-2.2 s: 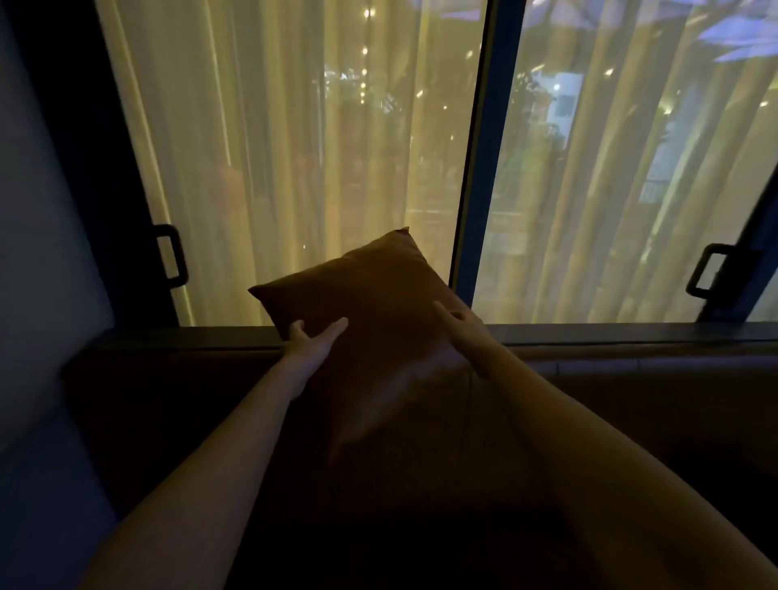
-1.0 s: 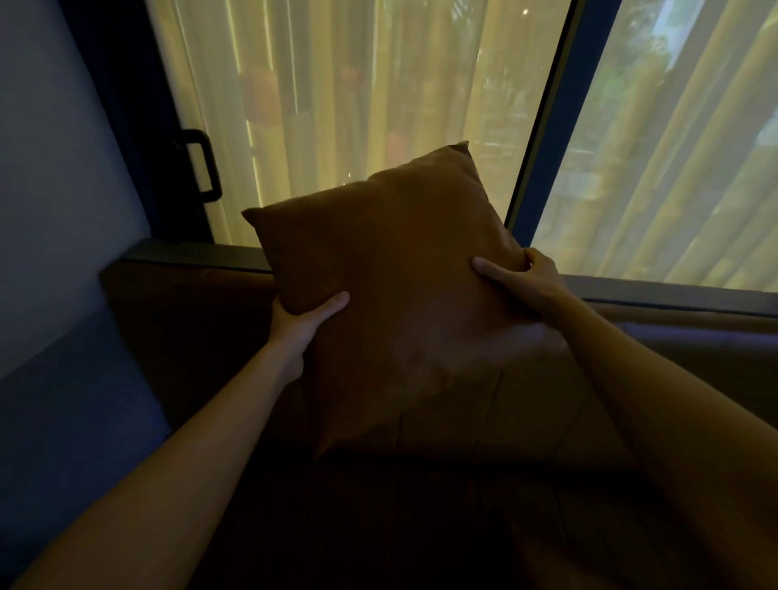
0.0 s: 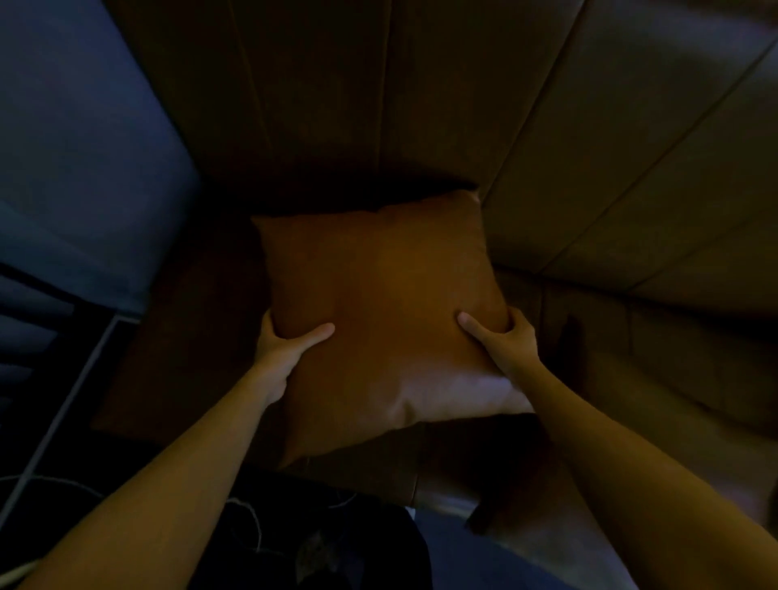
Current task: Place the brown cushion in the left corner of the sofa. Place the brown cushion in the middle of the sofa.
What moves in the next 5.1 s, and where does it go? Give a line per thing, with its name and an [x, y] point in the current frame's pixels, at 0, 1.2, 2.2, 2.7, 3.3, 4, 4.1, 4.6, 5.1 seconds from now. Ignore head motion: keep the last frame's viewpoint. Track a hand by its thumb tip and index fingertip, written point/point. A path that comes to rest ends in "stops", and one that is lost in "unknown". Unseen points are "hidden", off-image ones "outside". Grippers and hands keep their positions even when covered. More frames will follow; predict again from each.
tan brown leather cushion: [385, 319] [390, 340] [385, 322] [385, 322] [385, 322] [385, 322] [385, 322] hidden hidden
dark brown leather cushion: [644, 480] [644, 480] [654, 503] [665, 464] [633, 391] stops
left hand: [338, 325]/[284, 299] [387, 352]/[355, 332] [617, 466]/[546, 410] [630, 428]/[567, 378] [618, 369]/[550, 329] [683, 354]/[645, 305] [728, 370]/[689, 320] outside outside
right hand: [454, 313]/[495, 307] [491, 372]/[515, 357] [726, 531]/[738, 518] [752, 479]/[748, 470] [697, 396]/[722, 397] outside outside outside outside

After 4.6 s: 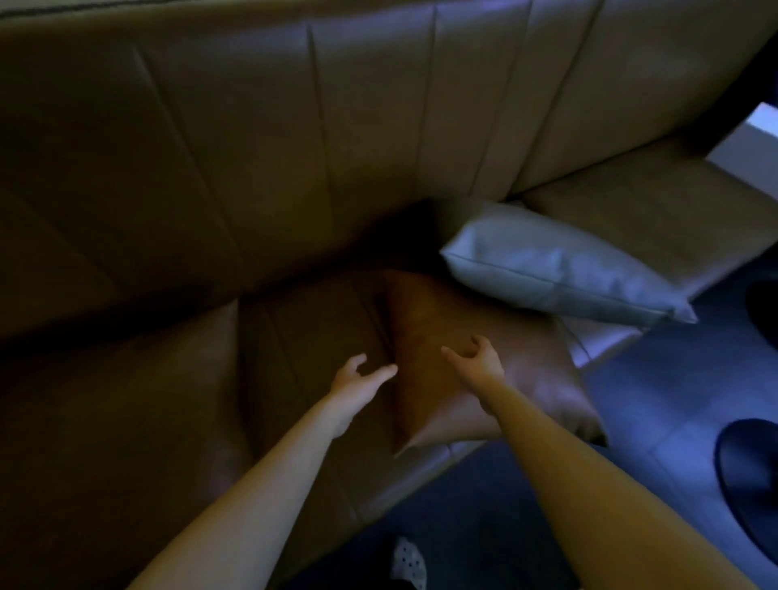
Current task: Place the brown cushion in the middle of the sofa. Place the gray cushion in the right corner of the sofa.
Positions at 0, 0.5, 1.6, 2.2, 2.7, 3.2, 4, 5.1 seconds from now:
small tan brown leather cushion: [480, 365] [475, 366] [415, 373] [344, 387] [338, 393] [336, 380] [314, 386] [314, 386]
gray cushion: [553, 265] [553, 265] [553, 265] [553, 265] [553, 265] [553, 265] [436, 293] [508, 276]
left hand: [397, 366]/[367, 354] [460, 362]/[395, 345] [389, 368]/[347, 342] [304, 396]/[274, 373] [302, 396]/[259, 382] [296, 367]/[255, 361] [430, 270]/[375, 284] [504, 249]/[460, 254]
right hand: [440, 348]/[472, 334] [521, 344]/[554, 341] [477, 347]/[504, 338] [402, 353]/[445, 343] [391, 361]/[437, 343] [380, 356]/[425, 344] [477, 262]/[478, 263] [576, 219]/[577, 238]

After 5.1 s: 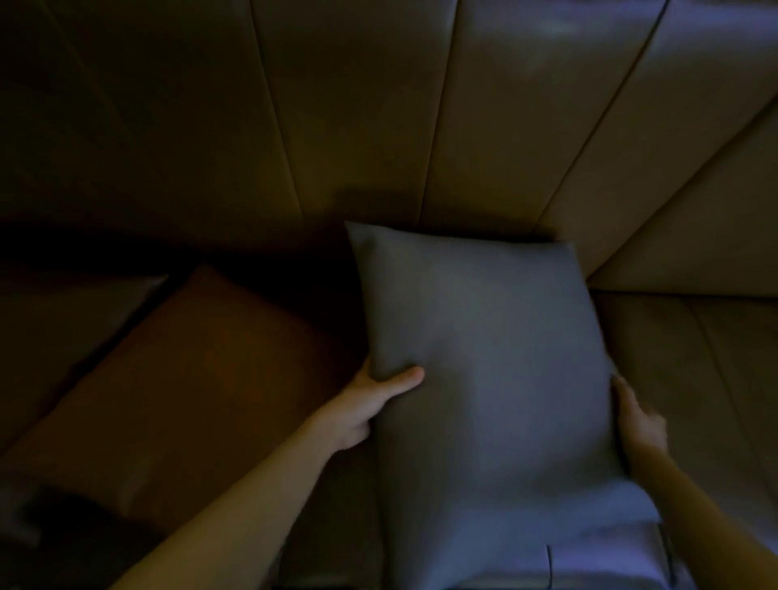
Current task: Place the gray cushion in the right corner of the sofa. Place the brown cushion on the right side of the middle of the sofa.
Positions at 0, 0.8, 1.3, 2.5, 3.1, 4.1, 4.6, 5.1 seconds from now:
small tan brown leather cushion: [194, 401] [194, 401] [194, 401] [194, 401] [194, 401] [235, 412] [220, 412] [243, 284]
gray cushion: [492, 395] [516, 394] [519, 394] [517, 230] [505, 237] [548, 247] stops
left hand: [429, 376]/[405, 344] [444, 390]/[407, 367] [460, 366]/[416, 338] [486, 291]/[420, 245] [466, 287]/[414, 248] [178, 317]/[141, 304] [150, 352]/[138, 352] [151, 292]/[119, 268]
right hand: [617, 375]/[618, 400] [626, 391]/[634, 402] [611, 348]/[632, 350] [646, 266]/[681, 224] [613, 270]/[639, 241] [306, 368]/[352, 378] [286, 364]/[342, 375] [282, 255]/[354, 235]

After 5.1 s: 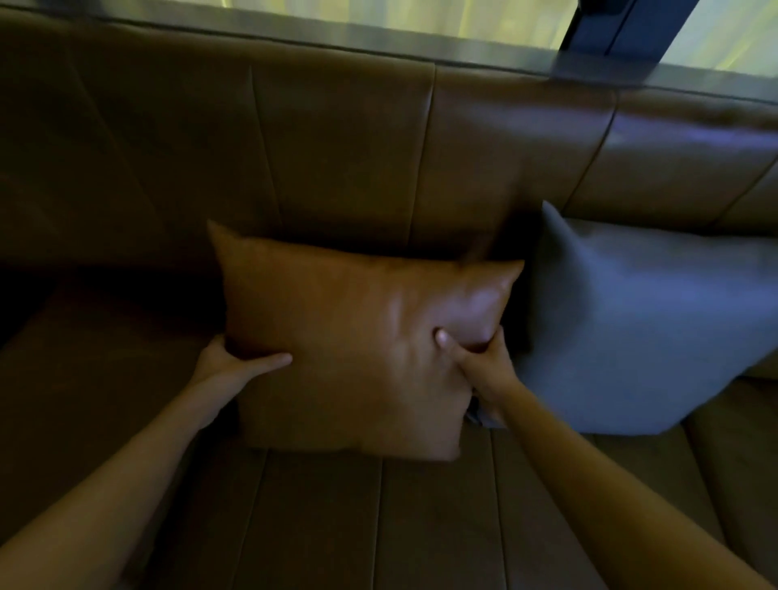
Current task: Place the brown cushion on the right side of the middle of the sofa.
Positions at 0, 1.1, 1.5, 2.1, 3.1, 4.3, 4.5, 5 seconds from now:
dark brown leather cushion: [91, 389] [91, 389] [91, 389] [114, 422] [91, 390] [116, 291] [122, 287] [122, 287]
small tan brown leather cushion: [359, 347] [381, 323] stops
left hand: [292, 354]/[248, 325] [268, 333]/[250, 323] [127, 354]/[130, 340] outside outside outside outside outside
right hand: [432, 333]/[472, 310] [443, 318]/[468, 319] [239, 340]/[250, 343] [127, 370]/[196, 379] [102, 338]/[211, 341] [142, 294]/[164, 315] [84, 299]/[86, 308] outside

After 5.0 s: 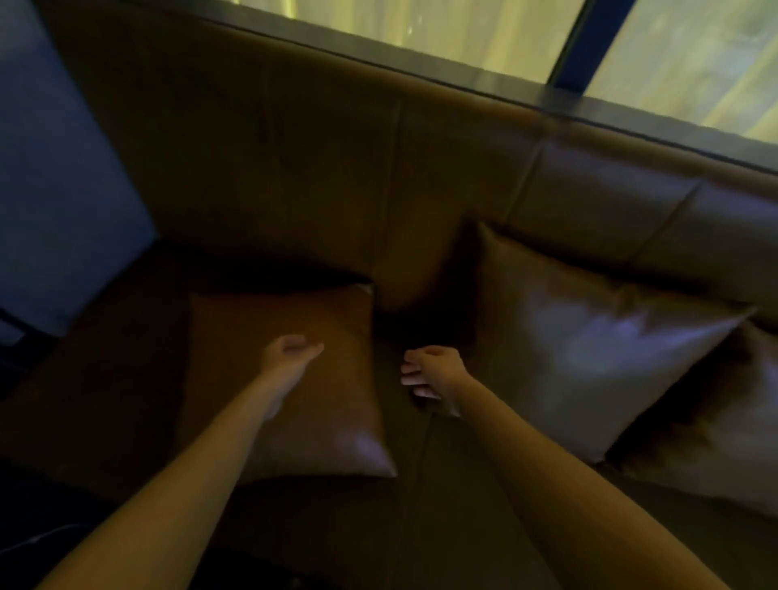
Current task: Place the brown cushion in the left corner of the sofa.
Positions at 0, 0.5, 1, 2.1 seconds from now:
tan brown leather cushion: [286, 383] [284, 384] [283, 389] [341, 286]
left hand: [321, 343]/[308, 338] [235, 364]/[192, 353] [231, 379]/[211, 357] [293, 291]/[263, 253]
right hand: [408, 353]/[405, 359] [328, 366]/[366, 375] [326, 352]/[368, 362] [379, 318]/[426, 309]

